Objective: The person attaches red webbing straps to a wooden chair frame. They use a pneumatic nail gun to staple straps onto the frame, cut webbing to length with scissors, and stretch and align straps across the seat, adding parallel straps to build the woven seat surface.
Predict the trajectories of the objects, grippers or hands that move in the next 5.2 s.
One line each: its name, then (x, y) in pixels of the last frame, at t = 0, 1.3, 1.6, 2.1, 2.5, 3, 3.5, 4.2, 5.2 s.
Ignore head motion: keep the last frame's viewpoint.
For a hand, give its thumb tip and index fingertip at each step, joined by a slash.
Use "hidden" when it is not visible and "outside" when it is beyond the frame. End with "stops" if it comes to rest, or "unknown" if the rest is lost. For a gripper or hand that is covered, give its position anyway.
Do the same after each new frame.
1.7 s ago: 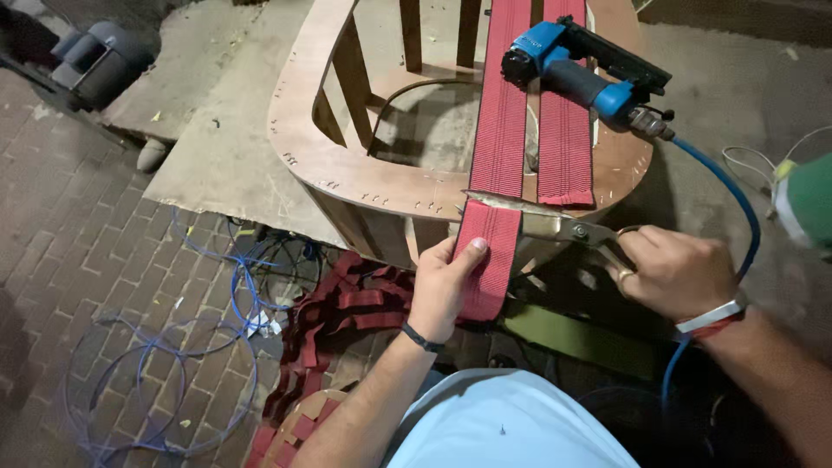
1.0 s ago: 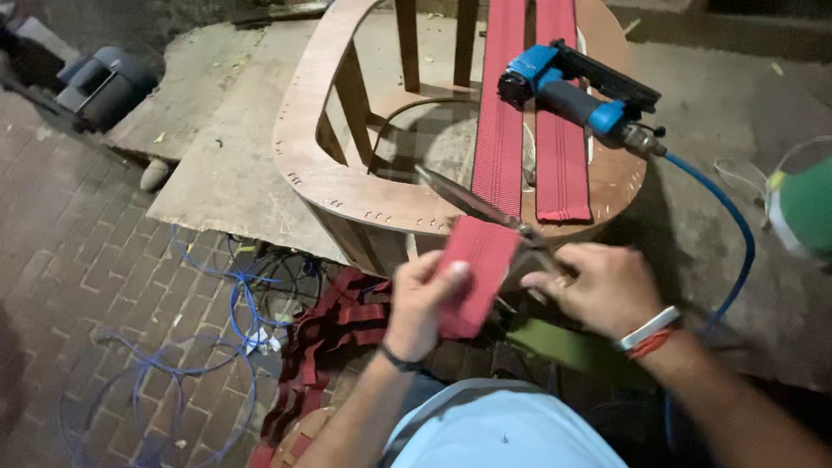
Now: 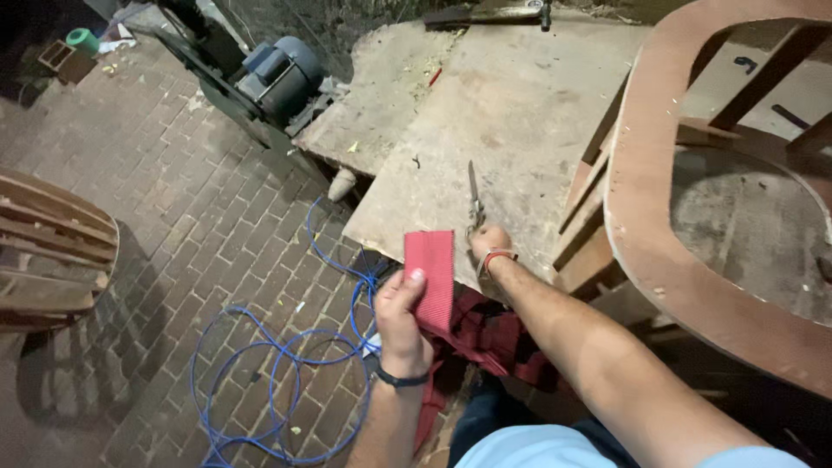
large metal scissors: (476, 208) (492, 192) stops
red webbing strap: (430, 279) outside outside (829, 198) (820, 209) (823, 208) (825, 218) outside outside
left hand: (417, 273)/(431, 264) outside outside outside (831, 39)/(828, 31) outside outside outside outside
right hand: (469, 229)/(473, 237) outside outside outside outside outside outside outside outside

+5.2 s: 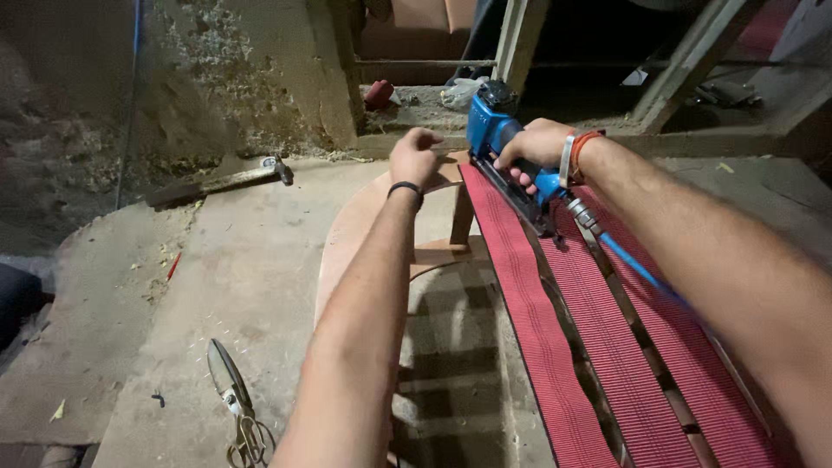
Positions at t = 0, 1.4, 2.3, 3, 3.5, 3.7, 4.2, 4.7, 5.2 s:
blue pneumatic nail gun: (514, 156) (558, 159) (634, 266) stops
red webbing strap: (526, 306) (526, 306) (489, 316) (476, 272) (527, 333) (530, 348) (515, 345) (527, 360) (513, 338)
left hand: (433, 152)/(440, 138) (421, 152)/(437, 137) (512, 304)/(511, 313) (489, 288)/(508, 306) (556, 428)/(570, 456) outside outside outside outside
right hand: (498, 166)/(505, 169) (538, 171)/(543, 165) outside/(593, 431) outside/(587, 404) (576, 427)/(560, 380) (566, 432)/(553, 384) outside/(570, 400) outside/(568, 394) outside/(581, 413)

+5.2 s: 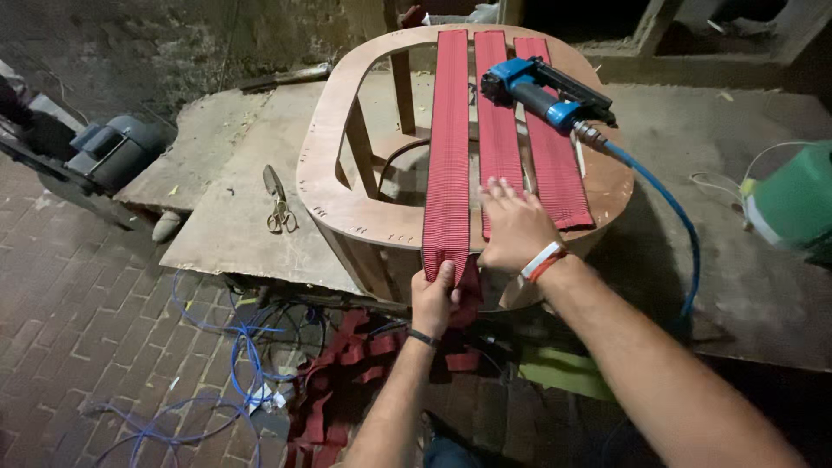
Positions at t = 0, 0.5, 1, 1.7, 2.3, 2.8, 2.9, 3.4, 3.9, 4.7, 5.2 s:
large metal scissors: (278, 200) (278, 200) (278, 200) (278, 200) (278, 200) (278, 200) (278, 200) (278, 200) (278, 200) (289, 213) (246, 198)
blue pneumatic nail gun: (546, 96) (547, 97) (577, 188) (524, 250) (497, 245) (525, 222) (529, 214) (535, 125) (537, 144) stops
red webbing strap: (450, 143) (453, 144) (455, 150) (458, 153) (453, 146) (449, 150) (448, 145) (438, 124) stops
left hand: (447, 262)/(456, 277) (459, 271)/(471, 281) (468, 279)/(480, 287) (482, 284)/(496, 293) (480, 281)/(492, 294) (461, 266)/(476, 273) (456, 262)/(471, 270) (402, 296)/(404, 291) (316, 256)/(324, 251) (308, 226)/(296, 223) (273, 208)/(274, 214)
right hand: (487, 256)/(482, 187) (525, 135)/(553, 81) (555, 211)/(554, 201) (502, 273)/(529, 287) (476, 260)/(511, 278) (501, 249)/(536, 255) (506, 237)/(539, 240) (521, 156)/(514, 121) (419, 196)/(410, 152) (446, 205)/(470, 158) (419, 204)/(443, 164)

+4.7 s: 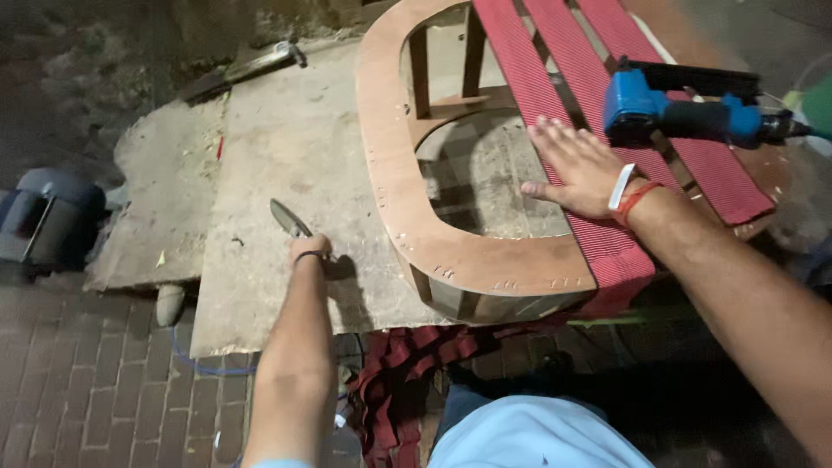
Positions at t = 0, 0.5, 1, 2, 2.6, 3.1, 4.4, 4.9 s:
large metal scissors: (299, 231) (292, 246) (586, 276) (680, 222) (642, 238) (569, 273) (290, 250) (290, 250)
red webbing strap: (539, 104) (539, 104) (539, 104) (538, 117) (542, 123) (544, 99) stops
red webbing strap: hidden hidden hidden hidden hidden (498, 298) (415, 265) (490, 144)
left hand: (324, 239)/(307, 239) (324, 247)/(322, 252) (605, 262)/(603, 258) (581, 267)/(586, 260) (592, 278)/(599, 274) (492, 301)/(498, 290) (346, 206)/(378, 191) outside
right hand: (526, 187)/(535, 123) (508, 197)/(515, 140) (649, 339)/(600, 327) (703, 255)/(729, 215) (673, 264)/(699, 232) (600, 310)/(615, 300) (489, 386)/(475, 352) (519, 97)/(521, 57)

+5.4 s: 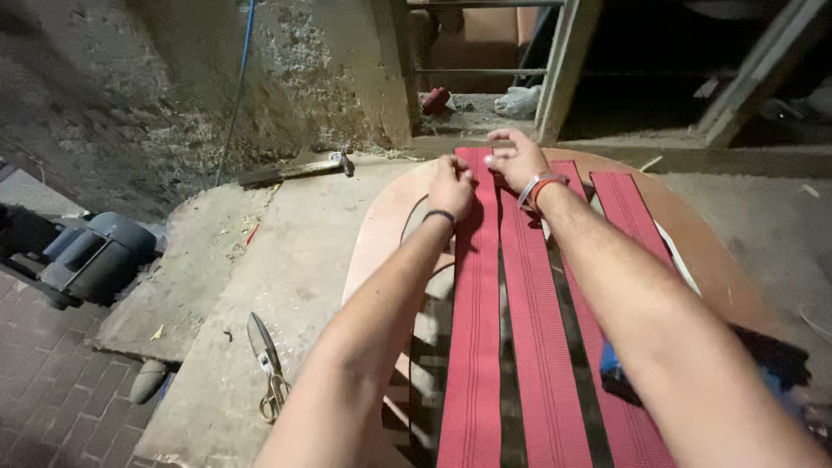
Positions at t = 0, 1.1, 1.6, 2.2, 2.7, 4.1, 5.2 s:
blue pneumatic nail gun: (695, 371) (695, 371) (726, 377) (531, 152) (520, 156) (609, 259) (621, 271)
red webbing strap: (476, 306) (488, 309) (491, 321) (498, 312) (503, 311) (500, 315) (468, 296)
left hand: (469, 167)/(461, 161) (475, 168)/(471, 165) (479, 169)/(474, 167) (483, 173)/(477, 169) (483, 173)/(478, 166) (444, 146)/(446, 148) (482, 295)/(501, 296)
right hand: (480, 156)/(482, 133) (491, 176)/(494, 168) (704, 449)/(717, 367) (527, 161)/(532, 167) (510, 165)/(516, 167) (604, 287)/(616, 240) outside/(535, 391)

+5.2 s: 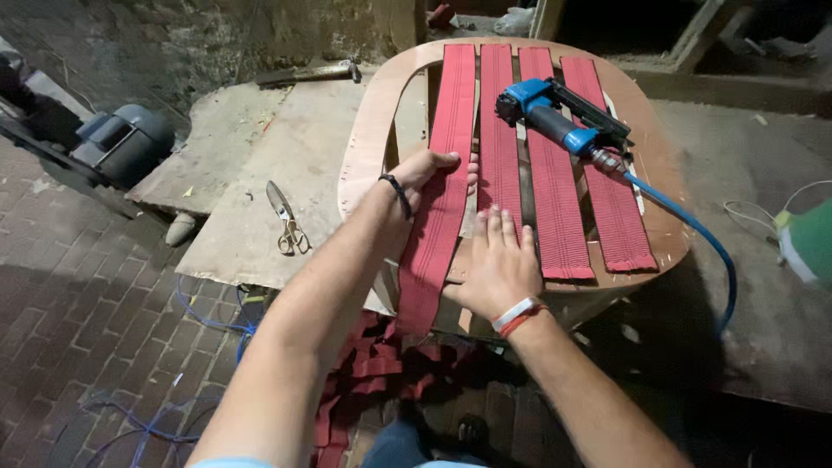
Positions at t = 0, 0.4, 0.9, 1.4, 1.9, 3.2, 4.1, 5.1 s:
blue pneumatic nail gun: (559, 120) (559, 120) (559, 120) (559, 120) (559, 120) (567, 206) (520, 294) (595, 203)
red webbing strap: (449, 162) (454, 161) (470, 145) (456, 169) (456, 158) (468, 172) (473, 172) (461, 157)
left hand: (459, 157)/(474, 159) (457, 164)/(472, 174) (482, 170)/(494, 185) (458, 295)/(469, 318) (456, 279)/(458, 301) (475, 291)/(479, 300) (485, 294)/(489, 303) (467, 293)/(476, 293)
right hand: (445, 288)/(489, 209) (449, 298)/(495, 221) (475, 293)/(509, 234) (472, 258)/(499, 214) (469, 290)/(484, 216) (549, 228)/(574, 178) (501, 304)/(523, 319) (579, 223)/(580, 177)

